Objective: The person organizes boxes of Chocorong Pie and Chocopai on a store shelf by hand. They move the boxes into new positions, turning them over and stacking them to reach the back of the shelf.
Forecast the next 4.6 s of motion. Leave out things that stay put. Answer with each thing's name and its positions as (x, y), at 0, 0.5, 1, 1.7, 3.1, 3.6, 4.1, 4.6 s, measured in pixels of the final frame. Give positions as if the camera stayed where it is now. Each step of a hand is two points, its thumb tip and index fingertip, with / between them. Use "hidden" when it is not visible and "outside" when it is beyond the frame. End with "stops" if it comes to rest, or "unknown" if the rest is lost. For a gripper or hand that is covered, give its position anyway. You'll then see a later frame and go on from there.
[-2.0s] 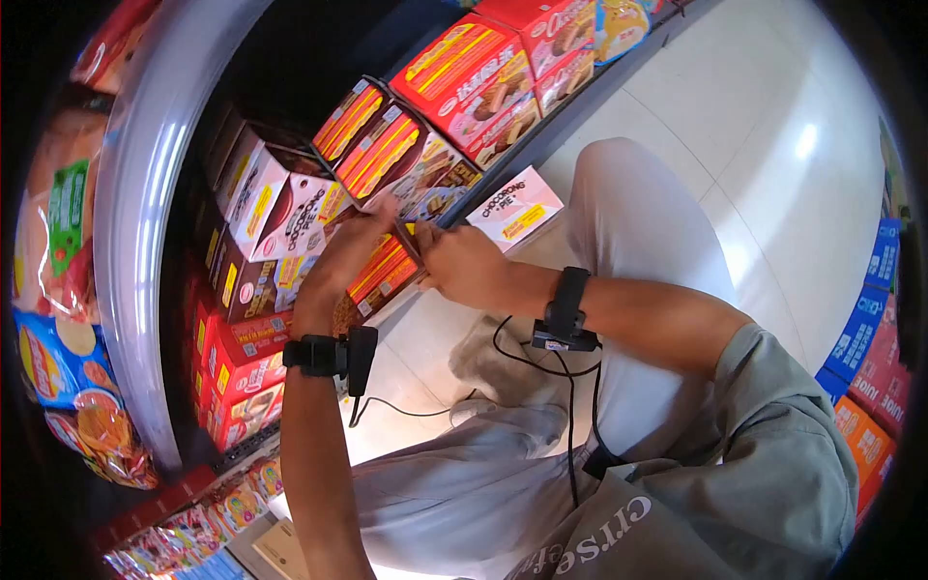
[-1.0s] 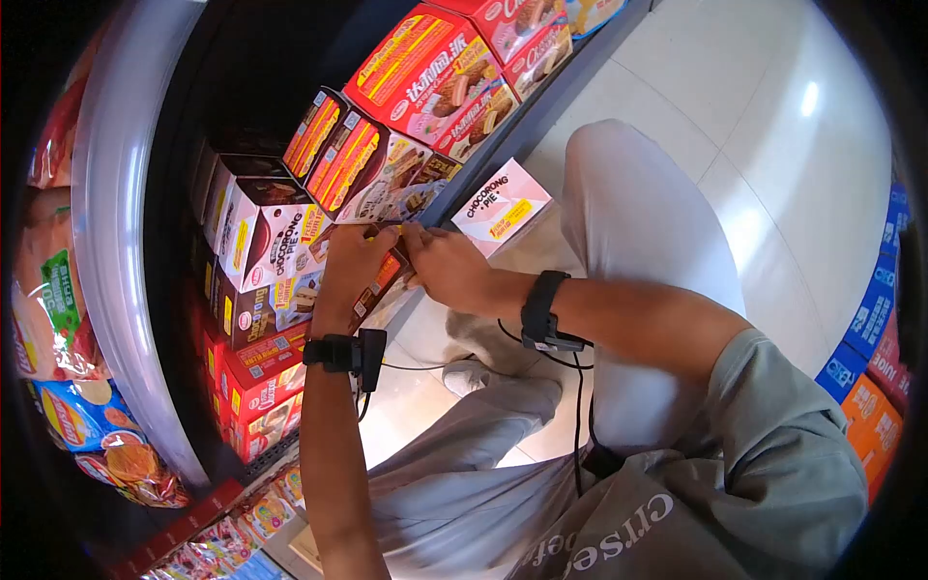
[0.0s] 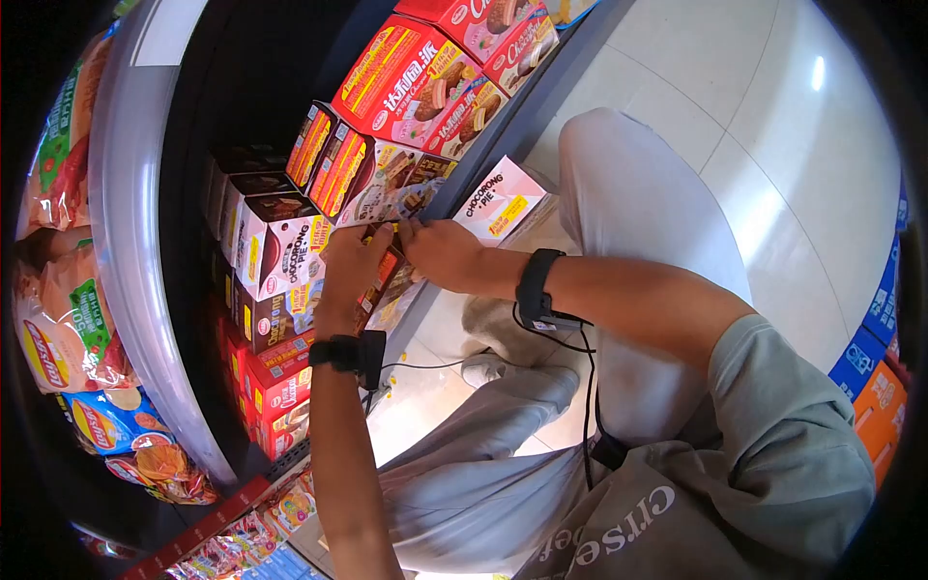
brown Chocorong box: (380, 287) (380, 282) (378, 279) (377, 283) (377, 272) (373, 280) stops
brown pie box with red-yellow end label: (362, 174) (362, 174) (362, 174) (362, 174) (362, 174) (362, 174) (362, 174) (360, 196)
left hand: (388, 225)/(384, 226) (383, 223)/(383, 222) (377, 224)/(383, 227) (378, 228)/(388, 231) (381, 222)/(388, 238) (394, 257)/(371, 240) (374, 306)/(340, 289) (355, 304)/(327, 290)
right hand: (419, 266)/(415, 243) (416, 274)/(407, 232) (414, 268)/(407, 237) (420, 261)/(406, 235) (429, 263)/(412, 232) (421, 251)/(414, 235) (425, 251)/(426, 251) (328, 200)/(288, 212)

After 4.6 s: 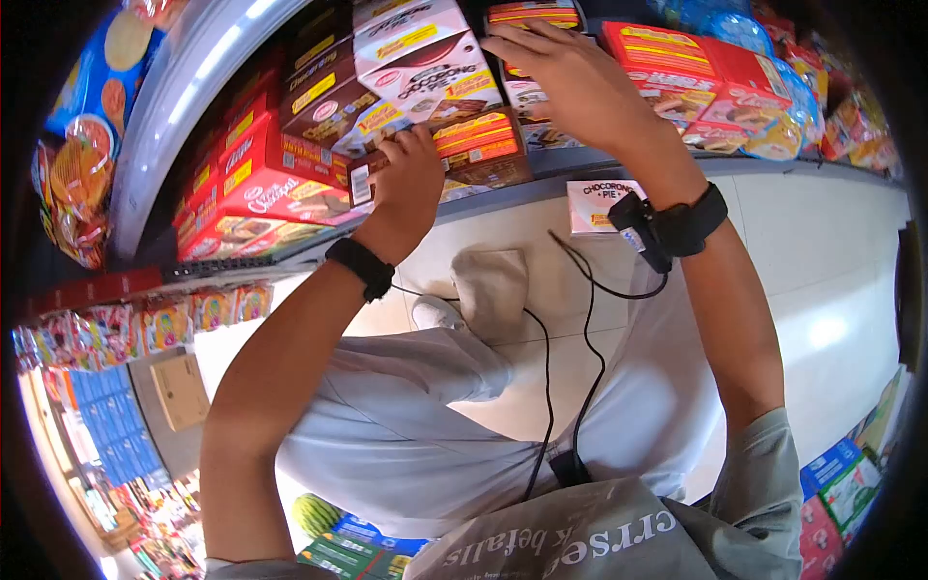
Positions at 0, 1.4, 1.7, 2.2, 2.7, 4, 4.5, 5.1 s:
brown Chocorong box: (452, 159) (437, 162) (431, 155) (433, 156) (435, 172) stops
pink and brown Chocorong Pie box: (599, 206) (599, 206) (599, 206) (599, 206) (597, 208) (549, 227) (525, 160) (428, 151)
brown pie box with red-yellow end label: (539, 99) (544, 94) (557, 80) stops
left hand: (415, 171)/(407, 136) (380, 189)/(370, 177) (378, 185)/(373, 181) (375, 184)/(362, 170) (399, 230)/(389, 218) (429, 219)/(480, 204) (376, 92)/(478, 130) (371, 204)/(373, 113)
right hand: (538, 75)/(498, 46) (550, 90)/(497, 63) (495, 163)/(519, 141) (507, 163)/(533, 151) (611, 242)/(603, 171) (713, 193)/(642, 109) (624, 118)/(620, 81) (513, 176)/(537, 115)

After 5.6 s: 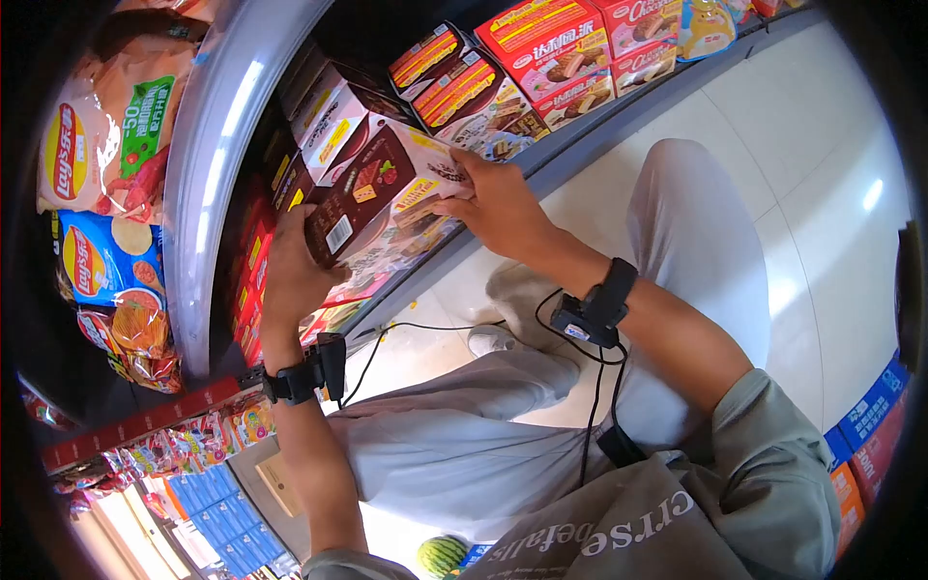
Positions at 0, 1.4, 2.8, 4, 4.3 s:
pink and brown Chocorong Pie box: (386, 203) (410, 179) (385, 190) (371, 205) (371, 205)
left hand: (343, 271)/(317, 211) (428, 106)/(427, 99) (347, 230)/(304, 184) (398, 273)/(392, 279) (399, 267)/(391, 274)
right hand: (439, 206)/(453, 164) (438, 202)/(462, 171) (473, 114)/(456, 87) (462, 182)/(470, 167) (464, 179)/(474, 166)

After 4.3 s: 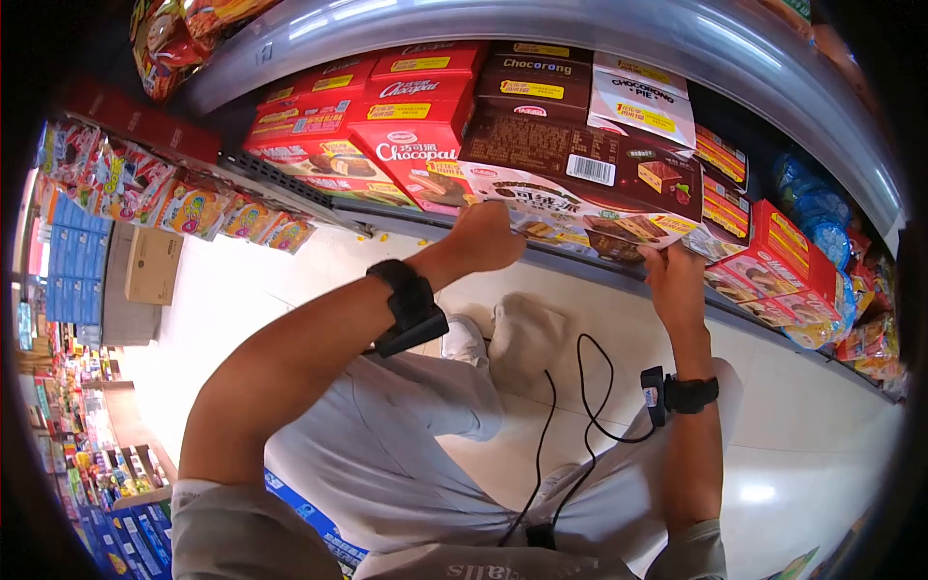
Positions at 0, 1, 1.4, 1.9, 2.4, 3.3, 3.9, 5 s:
left hand: (520, 239)/(495, 231) (517, 234)/(522, 230) (482, 237)/(457, 220) (468, 180)/(465, 81) (460, 159)/(471, 80) (464, 168)/(490, 91) (444, 146)/(462, 74) (440, 162)/(449, 86)
right hand: (642, 248)/(653, 248) (614, 251)/(637, 255) (611, 294)/(636, 292) (585, 301)/(613, 300) (580, 285)/(608, 296) (622, 262)/(646, 279) (640, 252)/(663, 254) (577, 306)/(615, 327)

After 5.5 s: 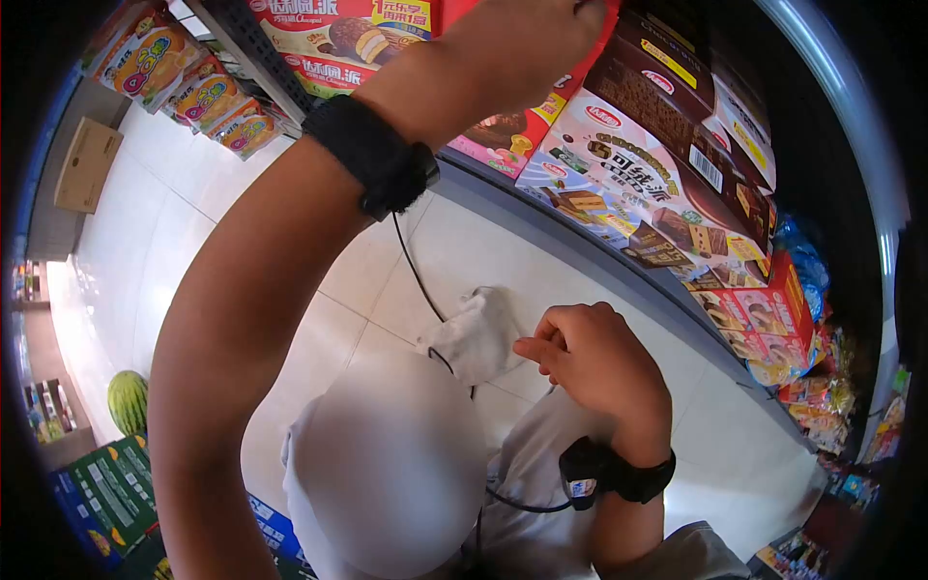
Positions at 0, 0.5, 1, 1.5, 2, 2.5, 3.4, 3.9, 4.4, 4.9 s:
brown pie box with red-yellow end label: (759, 257) (759, 257) (759, 257) (759, 257) (746, 242) (735, 242) (749, 258) (747, 263) (741, 260) (734, 264)
left hand: (543, 58)/outside (516, 81)/(607, 3) (641, 140)/(701, 61) (728, 364)/(725, 327) (690, 306)/(686, 304) (701, 291)/(696, 286) (704, 272)/(708, 266) (704, 268)/(710, 263) (704, 264)/(707, 262) (709, 271)/(714, 270)
right hand: (515, 349)/(545, 357) (765, 313)/(762, 321) (801, 346)/(808, 334) (802, 295)/(804, 281) (741, 277)/(761, 221) (733, 271)/(745, 206) (734, 254)/(720, 205) (746, 268)/(724, 222) (730, 261)/(716, 224) (729, 266)/(713, 237)

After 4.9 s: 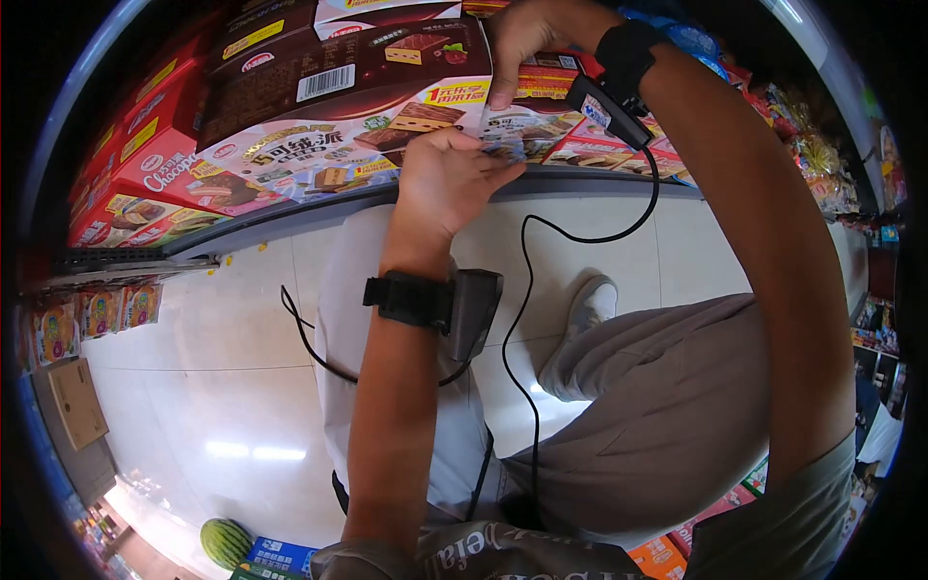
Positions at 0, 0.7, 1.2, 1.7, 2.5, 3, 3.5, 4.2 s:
brown pie box with red-yellow end label: (507, 7) (507, 7) (507, 7) (508, 9) (512, 30) (515, 26) (517, 29) (511, 34)
left hand: (473, 138)/(502, 127) (466, 151)/(485, 159) (463, 162)/(475, 154) (509, 177)/(523, 172) (522, 163)/(531, 138) (515, 146)/(528, 123) (514, 146)/(529, 130) (534, 168)/(545, 162)
right hand: (500, 112)/(488, 94) (501, 111)/(492, 109) (504, 101)/(469, 78) (530, 26)/(504, 3) (498, 26)/(487, 23) (485, 30)/(484, 39) (490, 14)/(502, 30) (549, 14)/(559, 37)

